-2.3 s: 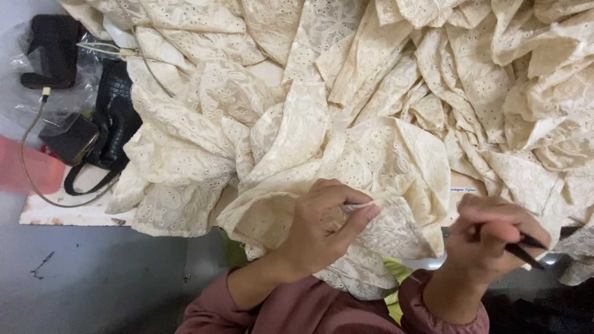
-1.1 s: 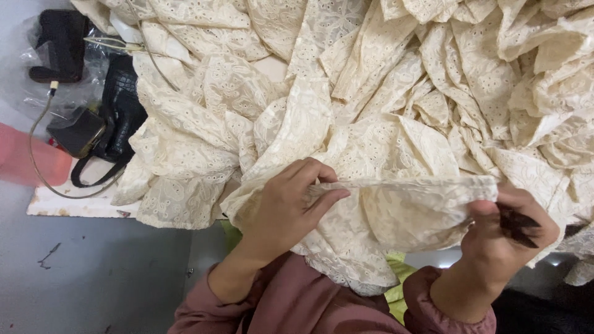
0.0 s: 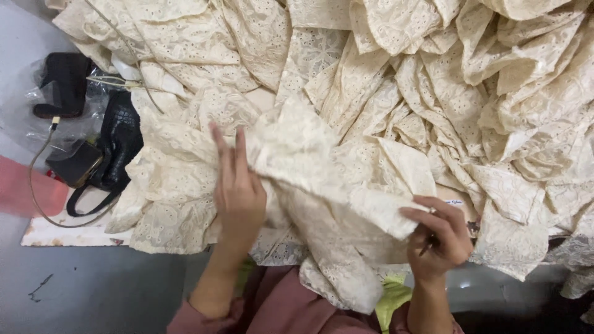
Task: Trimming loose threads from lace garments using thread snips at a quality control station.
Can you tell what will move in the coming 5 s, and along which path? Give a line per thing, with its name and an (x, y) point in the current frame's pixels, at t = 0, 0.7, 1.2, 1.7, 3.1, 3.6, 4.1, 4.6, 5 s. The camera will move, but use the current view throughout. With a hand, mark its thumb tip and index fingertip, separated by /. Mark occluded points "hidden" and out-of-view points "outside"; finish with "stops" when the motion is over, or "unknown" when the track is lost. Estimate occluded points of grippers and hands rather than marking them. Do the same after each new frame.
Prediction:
cream lace garment: (320, 186) (322, 184) (323, 179) (324, 184) (330, 194) (306, 185) (324, 183) (323, 148) (318, 185)
black thread snips: (429, 243) (404, 272) (413, 244) (432, 241) (420, 189) (463, 145) (427, 229) (504, 144) (412, 164)
left hand: (245, 171)/(238, 131) (366, 229)/(333, 253) (349, 226)/(345, 220) (313, 208)/(289, 190) (297, 195)/(293, 169) (278, 203)/(248, 201) (269, 122)/(276, 150) (239, 125)/(265, 130) (283, 157)/(286, 152)
right hand: (425, 207)/(408, 213) (395, 235)/(388, 234) (397, 218)/(400, 210) (408, 225)/(407, 218) (393, 181)/(399, 173) (422, 130)/(425, 119) (398, 207)/(421, 195) (475, 100)/(514, 91) (387, 165)/(375, 155)

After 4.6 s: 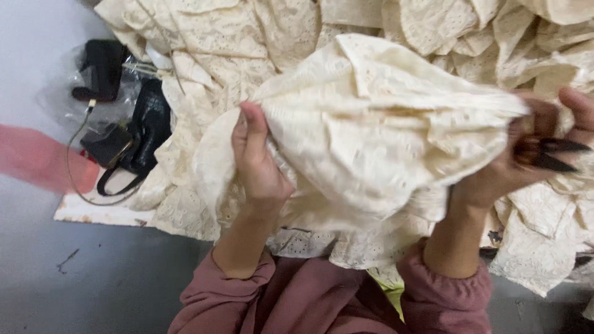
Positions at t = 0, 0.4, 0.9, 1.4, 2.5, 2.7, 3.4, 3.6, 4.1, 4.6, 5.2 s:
cream lace garment: (353, 144) (340, 181) (348, 179) (351, 198) (359, 177) (355, 180) (350, 180) (346, 184) (353, 185) (347, 186) (363, 178)
black thread snips: (549, 153) (440, 167) (453, 191) (444, 207) (436, 198) (421, 208) (413, 202) (416, 213) (504, 211) (389, 222) (512, 202)
left hand: (270, 115)/(296, 122) (308, 150)/(311, 145) (329, 151)/(323, 152) (367, 173)/(363, 174) (390, 201)/(389, 199) (390, 199)/(390, 197) (391, 199)/(392, 197) (389, 199)/(389, 195) (334, 173)/(342, 163) (346, 150)/(342, 142) (343, 213)/(345, 171)
right hand: (521, 104)/(569, 97) (414, 166)/(401, 155) (422, 166)/(428, 159) (405, 205)/(418, 189) (417, 194)/(416, 166) (421, 192)/(407, 195) (406, 196)/(406, 195) (384, 211)/(393, 209) (488, 187)/(491, 191) (394, 210)/(377, 204) (494, 175)/(496, 179)

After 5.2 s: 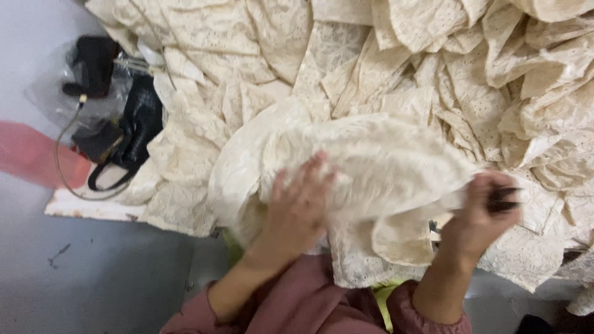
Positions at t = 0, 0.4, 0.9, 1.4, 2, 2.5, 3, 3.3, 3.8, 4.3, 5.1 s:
cream lace garment: (353, 176) (362, 181) (338, 179) (338, 180) (340, 171) (337, 168) (331, 176) (332, 182) (334, 190) (326, 182) (343, 188)
black thread snips: (499, 199) (555, 193) (402, 178) (389, 201) (390, 204) (397, 195) (369, 191) (378, 188) (441, 174) (387, 199) (412, 209)
left hand: (333, 211)/(335, 169) (251, 169)/(234, 161) (259, 162)/(275, 143) (283, 170)/(305, 144) (350, 189)/(349, 182) (345, 196)/(364, 196) (340, 191)/(362, 171) (340, 192)/(361, 171) (302, 165)/(310, 163) (291, 127)/(287, 117) (336, 160)/(334, 165)
right hand: (481, 172)/(483, 176) (550, 170)/(551, 169) (373, 168)/(378, 164) (353, 178)/(358, 184) (350, 195)/(358, 187) (360, 181)/(362, 181) (363, 194)/(363, 184) (366, 188)/(367, 182) (423, 143)/(429, 149) (390, 188)/(371, 187) (382, 194)/(379, 198)

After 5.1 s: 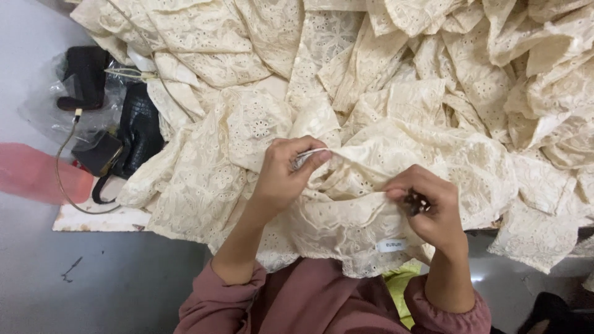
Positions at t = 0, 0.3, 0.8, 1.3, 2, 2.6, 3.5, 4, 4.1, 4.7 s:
cream lace garment: (343, 186) (350, 188) (344, 188) (352, 194) (357, 187) (356, 185) (358, 161) (352, 161) (353, 157) (357, 172)
black thread snips: (415, 201) (396, 195) (402, 189) (390, 208) (398, 170) (401, 173) (533, 111) (430, 176) (435, 169) (440, 163)
left hand: (333, 157)/(332, 163) (343, 161)/(338, 183) (331, 170)/(330, 147) (354, 177)/(353, 185) (348, 159)/(349, 186) (344, 154)/(350, 181) (297, 134)/(297, 124) (330, 180)/(287, 97) (390, 217)/(347, 167) (345, 179)/(345, 182)
right hand: (383, 189)/(381, 192) (354, 187)/(367, 155) (374, 176)/(365, 181) (359, 187)/(363, 174) (392, 176)/(397, 158) (388, 181)/(398, 160) (498, 85)/(553, 51) (402, 159)/(392, 157) (405, 148)/(398, 150) (415, 149)/(418, 137)

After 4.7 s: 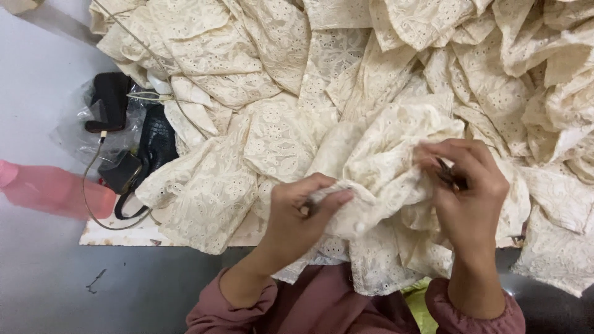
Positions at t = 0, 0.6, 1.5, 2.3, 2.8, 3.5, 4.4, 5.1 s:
cream lace garment: (362, 186) (359, 196) (364, 199) (359, 197) (353, 206) (345, 198) (345, 208) (334, 207)
black thread snips: (449, 174) (569, 190) (473, 198) (486, 192) (488, 210) (557, 165) (488, 219) (379, 222)
left hand: (348, 195)/(349, 197) (307, 184)/(288, 192) (362, 189)/(370, 193) (317, 166)/(321, 142) (343, 194)/(344, 192) (266, 173)/(262, 183) (273, 212)/(277, 207) (305, 195)/(302, 219)
right hand: (422, 160)/(425, 148) (527, 163)/(525, 169) (433, 176)/(432, 188) (452, 163)/(447, 180) (454, 167)/(463, 149) (530, 130)/(531, 141) (484, 178)/(470, 181) (343, 202)/(346, 190)

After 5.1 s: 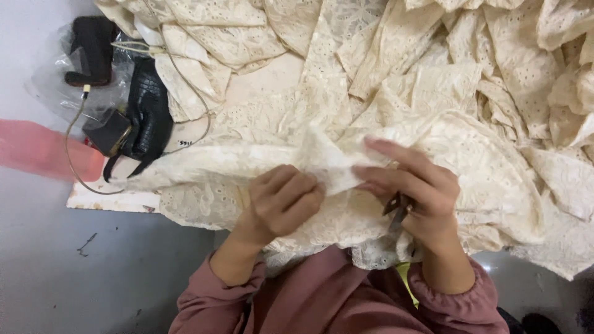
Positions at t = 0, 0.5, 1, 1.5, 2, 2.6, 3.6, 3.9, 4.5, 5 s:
cream lace garment: (348, 190) (352, 179) (341, 186) (344, 185) (338, 186) (350, 192) (339, 183) (346, 179) (349, 192) (363, 185)
black thread snips: (398, 210) (476, 161) (388, 207) (410, 179) (427, 144) (431, 186) (485, 207) (540, 188) (531, 242) (424, 210)
left hand: (317, 174)/(312, 200) (232, 135)/(247, 138) (279, 153)/(296, 150) (272, 161)/(280, 155) (283, 173)/(262, 190) (300, 183)/(305, 180) (157, 147)/(158, 107) (191, 148)/(186, 130) (230, 167)/(233, 166) (252, 157)/(274, 137)
right hand: (359, 185)/(365, 173) (466, 132)/(456, 131) (355, 184)/(365, 159) (393, 148)/(387, 147) (407, 133)/(402, 118) (401, 166)/(400, 164) (457, 179)/(466, 179) (507, 160)/(520, 166) (528, 190)/(526, 186) (407, 176)/(405, 169)

